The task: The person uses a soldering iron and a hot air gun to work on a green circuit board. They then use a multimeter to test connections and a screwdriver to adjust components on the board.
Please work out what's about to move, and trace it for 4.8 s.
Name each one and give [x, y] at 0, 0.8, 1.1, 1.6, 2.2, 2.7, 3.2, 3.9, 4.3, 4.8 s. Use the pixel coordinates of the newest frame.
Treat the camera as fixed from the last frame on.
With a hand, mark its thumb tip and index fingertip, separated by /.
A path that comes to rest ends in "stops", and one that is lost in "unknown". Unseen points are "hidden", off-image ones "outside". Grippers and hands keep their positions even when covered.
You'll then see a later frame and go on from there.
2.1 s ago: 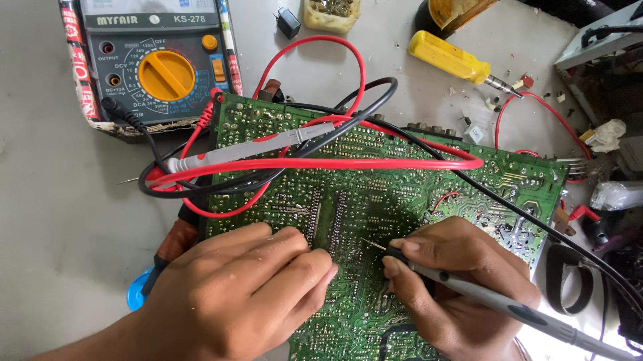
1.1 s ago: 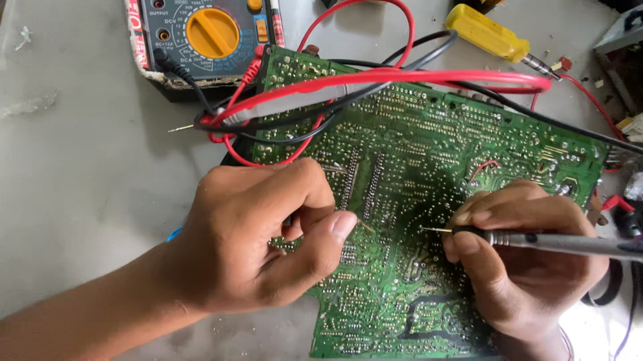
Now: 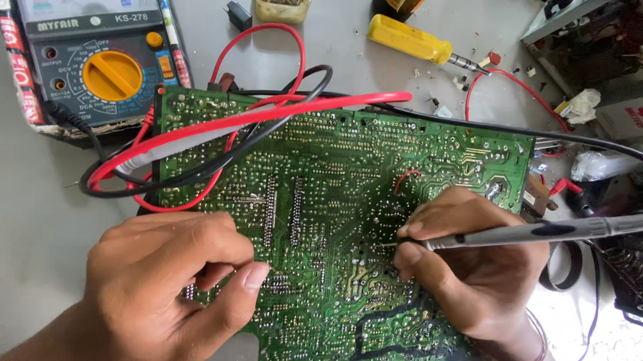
grey multimeter probe with black lead: [522, 234] [539, 217] [551, 208] [544, 203] [532, 203] [532, 185] [534, 185] [530, 186] [532, 189] [536, 189]
left hand: [255, 261]/[237, 275] [265, 263]/[239, 278] [270, 266]/[246, 278] [356, 203]/[335, 202] [350, 146]/[336, 151] [345, 151]/[333, 155] [348, 150]/[334, 156] [342, 152]/[331, 160] stops
right hand: [406, 244]/[418, 233] [423, 218]/[440, 210] [421, 217]/[435, 205] [404, 213]/[432, 211] [402, 205]/[424, 202] [398, 195]/[412, 195] stops

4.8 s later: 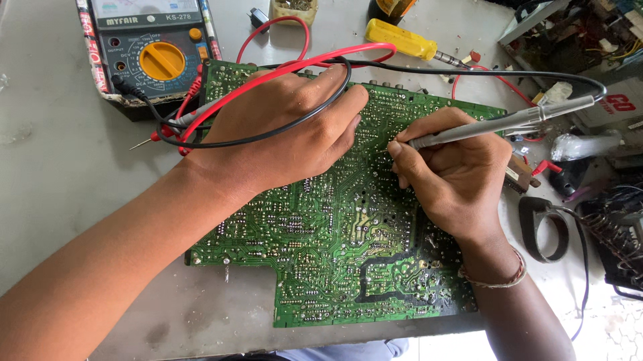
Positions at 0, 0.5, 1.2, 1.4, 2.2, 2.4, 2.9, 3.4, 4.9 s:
right hand: [390, 141]/[402, 141] [391, 141]/[403, 141] [392, 141]/[402, 142] [391, 140]/[401, 144] [392, 140]/[403, 142] [392, 140]/[403, 144] [392, 139]/[402, 143] [390, 139]/[401, 144] [162, 40]/[145, 21]

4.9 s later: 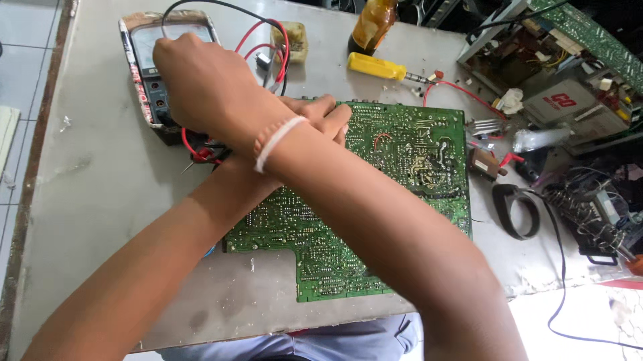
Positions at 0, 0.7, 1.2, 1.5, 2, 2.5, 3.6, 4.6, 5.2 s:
yellow-handled screwdriver: [382, 68] [382, 70] [484, 45] [498, 175] [484, 201] [520, 171] [465, 186] [461, 191] [462, 194]
left hand: [329, 133]/[328, 128] [338, 120]/[329, 125] stops
right hand: [194, 86]/[181, 73] [409, 87]/[404, 72] [482, 76]/[490, 76] [407, 168]/[422, 162] [391, 181]/[401, 183] [435, 152]/[444, 143] [379, 160]/[394, 165] stops

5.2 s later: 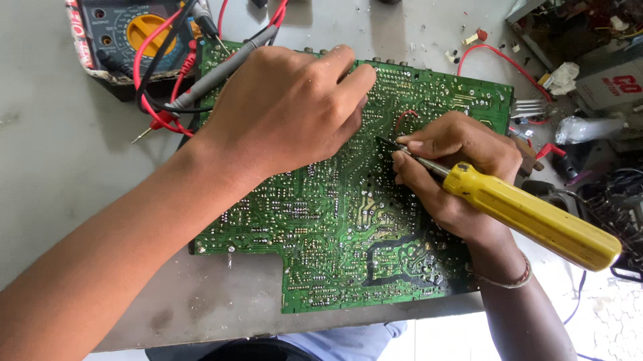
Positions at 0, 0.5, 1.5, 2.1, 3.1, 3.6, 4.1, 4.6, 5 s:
yellow-handled screwdriver: [512, 208] [502, 226] [473, 241] [473, 238] [473, 238] [458, 238] [440, 235] [447, 232] [449, 230]
left hand: [349, 86]/[336, 99] [344, 86]/[334, 101] [354, 73]/[335, 81] [348, 80]/[335, 87] stops
right hand: [396, 148]/[418, 160] [394, 155]/[412, 163] [393, 161]/[403, 173] [391, 157]/[404, 172] [391, 159]/[402, 172] [390, 157]/[400, 175] [389, 160]/[389, 174] [391, 157]/[394, 179] [390, 154]/[396, 177]

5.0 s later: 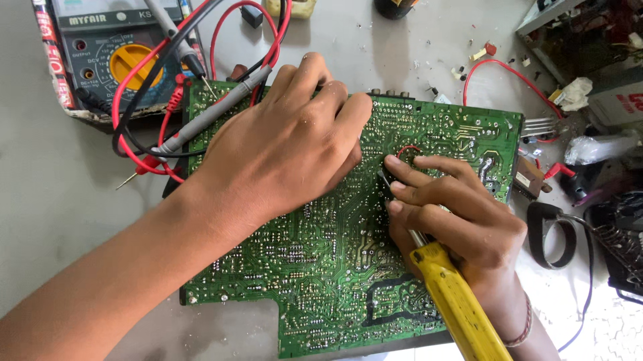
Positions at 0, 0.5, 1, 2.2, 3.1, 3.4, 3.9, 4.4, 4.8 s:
yellow-handled screwdriver: [452, 295] [447, 295] [450, 293] [450, 293] [455, 294] [449, 290] [453, 290] [418, 288] [561, 267]
right hand: [390, 205]/[396, 229] [390, 203]/[397, 230] [388, 205]/[395, 229] [390, 203]/[396, 229] [391, 205]/[398, 232] [391, 201]/[401, 234] [392, 204]/[400, 225] [415, 186]/[383, 181] [460, 204]/[444, 203]

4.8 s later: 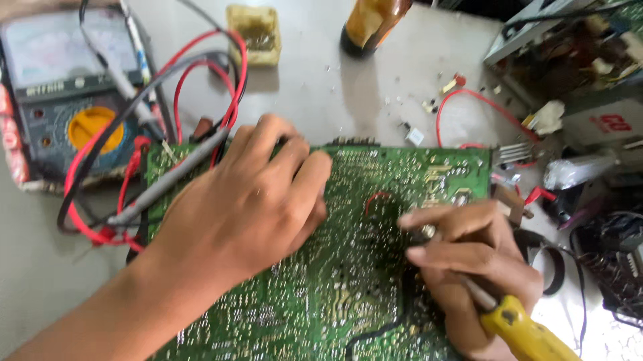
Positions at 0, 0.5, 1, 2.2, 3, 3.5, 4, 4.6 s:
yellow-handled screwdriver: [532, 339] [497, 302] [486, 298] [498, 313] [489, 321] [483, 326] [487, 323] [499, 316]
right hand: [428, 264]/[413, 262] [378, 259]/[385, 259] [364, 246]/[387, 249] [359, 245]/[392, 264] [356, 246]/[383, 263] [357, 247]/[384, 262] [357, 245]/[386, 263] [357, 242]/[392, 263]

